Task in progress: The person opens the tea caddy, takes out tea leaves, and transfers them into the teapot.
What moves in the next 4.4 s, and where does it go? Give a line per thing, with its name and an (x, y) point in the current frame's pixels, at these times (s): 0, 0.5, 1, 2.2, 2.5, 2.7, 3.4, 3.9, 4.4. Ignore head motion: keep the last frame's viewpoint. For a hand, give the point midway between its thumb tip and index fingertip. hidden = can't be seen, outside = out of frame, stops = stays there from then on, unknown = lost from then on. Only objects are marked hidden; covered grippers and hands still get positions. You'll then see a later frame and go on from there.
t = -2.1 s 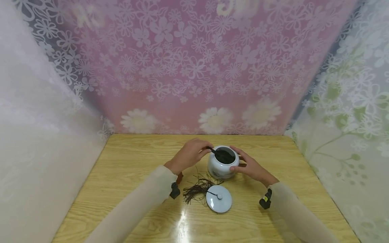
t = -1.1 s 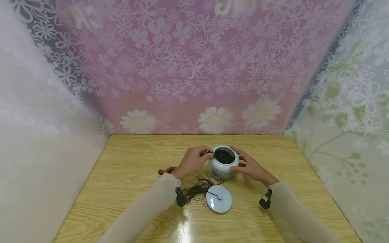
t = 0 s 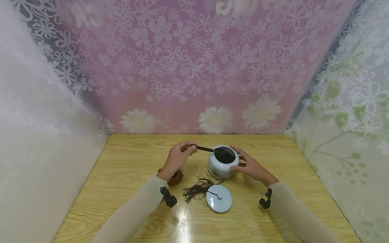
dark wooden tea scoop: (207, 149) (198, 146) (183, 147) (156, 166) (155, 169) (156, 169) (157, 166) stops
left hand: (201, 145) (190, 143) (174, 145) (148, 162) (149, 164) (150, 165) (155, 163) (160, 166) (158, 166)

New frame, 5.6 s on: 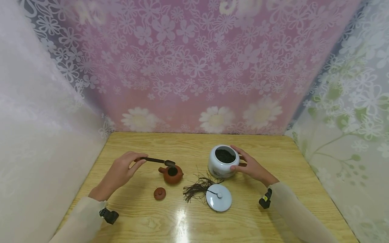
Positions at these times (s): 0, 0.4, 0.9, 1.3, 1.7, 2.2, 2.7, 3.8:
dark wooden tea scoop: (156, 161) (153, 163) (148, 158) (142, 152) (138, 152) (136, 154) (137, 156) (138, 157)
left hand: (151, 159) (146, 161) (141, 158) (136, 153) (134, 154) (133, 156) (133, 161) (142, 163)
right hand: (235, 155) (234, 156) (234, 156) (235, 156) (235, 156) (238, 149) (228, 139) (186, 147)

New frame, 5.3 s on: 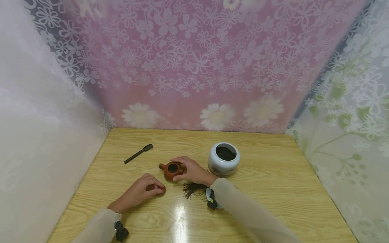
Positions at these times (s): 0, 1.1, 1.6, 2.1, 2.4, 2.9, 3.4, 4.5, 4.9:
small brown clay teapot lid: (160, 190) (171, 168) stops
left hand: (167, 189) (176, 168) (179, 166) (180, 166) (180, 167) (182, 163) (196, 162) (223, 185) (228, 195)
right hand: (176, 169) (178, 168) (178, 168) (178, 168) (178, 168) (185, 154) (209, 143) (233, 151) (233, 152)

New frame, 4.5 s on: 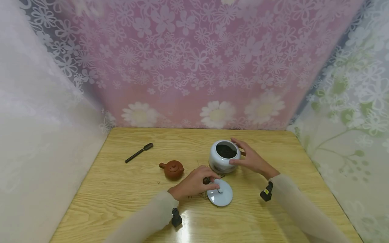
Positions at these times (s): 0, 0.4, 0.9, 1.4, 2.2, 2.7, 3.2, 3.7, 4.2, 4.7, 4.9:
white tea caddy lid with tassel: (219, 193) (220, 193) (221, 193) (218, 182) (213, 151) (222, 144) (227, 143) (228, 148) stops
left hand: (223, 183) (229, 193) (228, 193) (224, 181) (220, 151) (227, 144) (234, 143) (235, 146) (237, 144) (236, 142) (236, 141)

